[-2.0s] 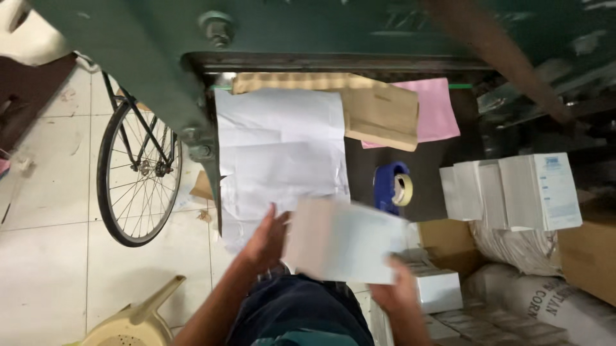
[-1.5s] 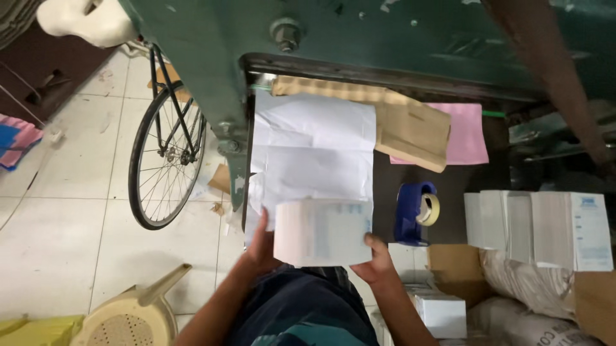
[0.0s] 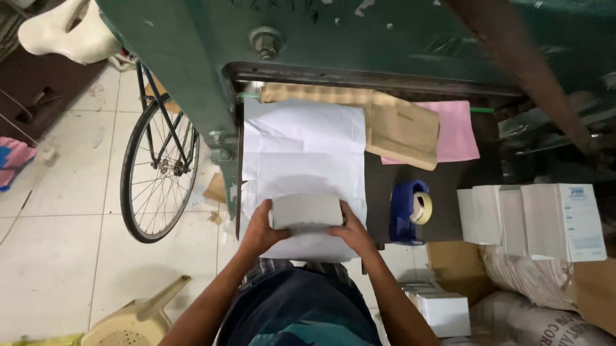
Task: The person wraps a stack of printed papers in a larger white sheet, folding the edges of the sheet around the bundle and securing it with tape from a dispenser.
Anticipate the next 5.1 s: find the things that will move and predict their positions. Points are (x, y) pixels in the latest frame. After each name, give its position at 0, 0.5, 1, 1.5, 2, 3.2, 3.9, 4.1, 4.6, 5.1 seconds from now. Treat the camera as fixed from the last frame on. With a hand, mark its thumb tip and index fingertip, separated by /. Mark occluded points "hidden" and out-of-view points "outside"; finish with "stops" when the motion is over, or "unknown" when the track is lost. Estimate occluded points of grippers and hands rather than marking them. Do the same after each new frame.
left hand: (290, 235)/(276, 205) (289, 236)/(267, 182) (287, 235)/(281, 201) (282, 236)/(283, 205) (282, 235)/(288, 203) (286, 238)/(279, 203) (283, 220)/(276, 202) (292, 217)/(276, 201) (289, 227)/(279, 182) (290, 230)/(281, 184)
right hand: (326, 233)/(332, 201) (335, 231)/(333, 196) (358, 221)/(344, 189) (312, 137)/(312, 136) (322, 188)/(316, 187) (323, 239)/(319, 207) (339, 199)/(332, 205) (318, 219)/(335, 200) (330, 224)/(343, 189) (335, 226)/(340, 182)

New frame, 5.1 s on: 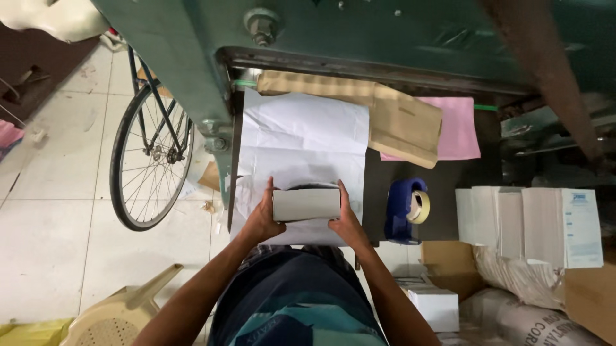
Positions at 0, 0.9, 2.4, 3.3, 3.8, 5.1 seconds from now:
stack of printed papers: (306, 204) (308, 205) (307, 211) (305, 210) (297, 194) (286, 181)
left hand: (284, 227)/(276, 179) (282, 225)/(285, 191) (282, 232)/(274, 186) (282, 227)/(273, 190) (300, 158)/(298, 169) (283, 201)/(267, 169)
right hand: (330, 224)/(337, 180) (333, 222)/(329, 188) (327, 229)/(338, 194) (323, 226)/(335, 196) (295, 226)/(301, 230) (301, 194)/(307, 188)

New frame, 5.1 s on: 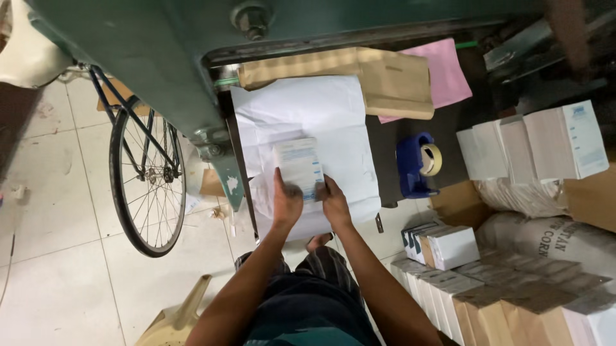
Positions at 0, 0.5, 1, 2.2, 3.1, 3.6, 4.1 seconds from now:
stack of printed papers: (575, 141) (575, 141) (575, 141) (566, 157) (376, 195) (394, 206) (341, 165)
left hand: (299, 190)/(275, 163) (277, 187)/(264, 181) (542, 125)/(535, 110) (555, 145)/(513, 145) (357, 222)/(338, 181) (366, 228)/(366, 187) (332, 143)/(331, 139)
right hand: (318, 179)/(320, 172) (339, 189)/(348, 177) (574, 197)/(571, 192) (578, 186)/(566, 193) (390, 205)/(397, 174) (409, 235)/(416, 204) (341, 189)/(346, 195)

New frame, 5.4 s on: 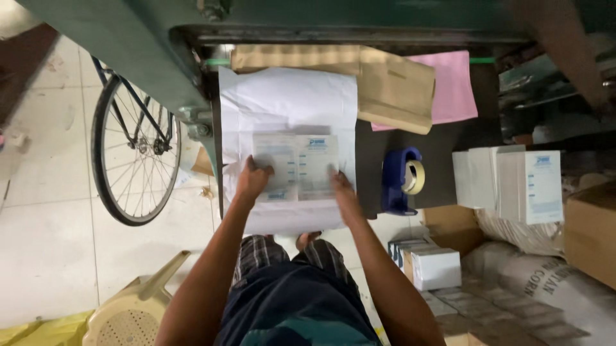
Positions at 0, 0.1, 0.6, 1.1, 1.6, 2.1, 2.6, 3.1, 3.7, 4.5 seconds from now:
stack of printed papers: (275, 167) (276, 169) (277, 174) (259, 184) (259, 184) (259, 184) (288, 145) (292, 143) (296, 141) (274, 143)
stack of printed papers: (318, 167) (317, 168) (317, 166) (318, 172) (318, 172) (306, 147) stops
large white wrapping sheet: (289, 150) (289, 150) (289, 150) (290, 171) (288, 157) (287, 144) (291, 139) stops
left hand: (273, 168)/(254, 160) (276, 168)/(258, 158) (264, 163)/(253, 158) (229, 251)/(225, 249) (225, 235)/(224, 227) (236, 175)/(224, 165) (294, 167)/(285, 145) (290, 159)/(287, 147) (298, 169)/(291, 145) (310, 184)/(311, 164)
right hand: (334, 171)/(339, 168) (325, 169)/(334, 167) (335, 171)/(337, 168) (347, 246)/(352, 234) (386, 251)/(407, 229) (303, 170)/(302, 161) (297, 159)/(301, 152) (298, 151)/(303, 140) (304, 156)/(308, 148) (306, 152)/(303, 135)

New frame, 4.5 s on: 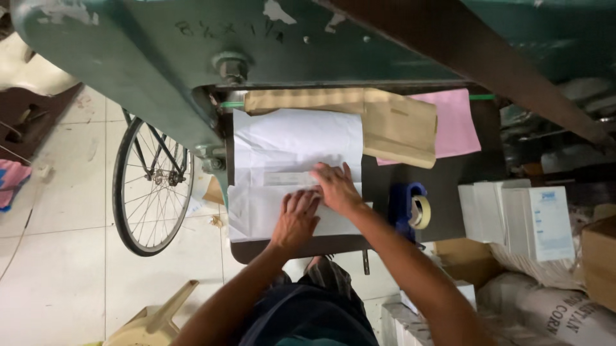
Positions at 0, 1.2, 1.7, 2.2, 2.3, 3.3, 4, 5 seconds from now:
large white wrapping sheet: (296, 173) (294, 205) (294, 202) (296, 211) stops
left hand: (318, 219)/(319, 199) (304, 217)/(300, 219) (320, 191)/(318, 167) (312, 249)/(317, 217) (309, 243)/(316, 217) (310, 235)/(313, 230) (313, 259)/(316, 232) (274, 233)/(275, 232)
right hand: (314, 187)/(311, 170) (322, 211)/(326, 214) (327, 208)/(322, 202) (370, 241)/(369, 230) (425, 240)/(433, 235) (328, 229)/(341, 206) (421, 243)/(425, 242) (295, 232)/(305, 203)

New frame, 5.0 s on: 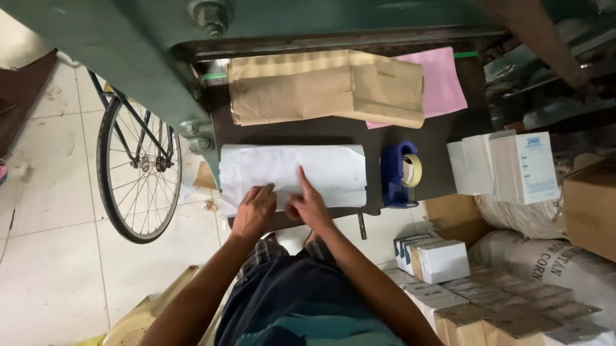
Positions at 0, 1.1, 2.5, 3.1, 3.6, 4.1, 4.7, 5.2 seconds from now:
large white wrapping sheet: (293, 178) (286, 185) (296, 199) (296, 207) (292, 205) (298, 210) stops
left hand: (273, 199)/(274, 198) (254, 166)/(265, 158) (281, 154)/(280, 150) (271, 153)/(263, 153) (296, 157)/(279, 156) (297, 166)/(283, 154) (297, 167)/(291, 152) (292, 165)/(295, 153)
right hand: (294, 196)/(301, 167) (304, 212)/(304, 198) (301, 151)/(308, 140) (305, 145)/(302, 139) (288, 170)/(302, 163) (299, 147)/(298, 143) (297, 160)/(295, 156) (420, 188)/(422, 195)

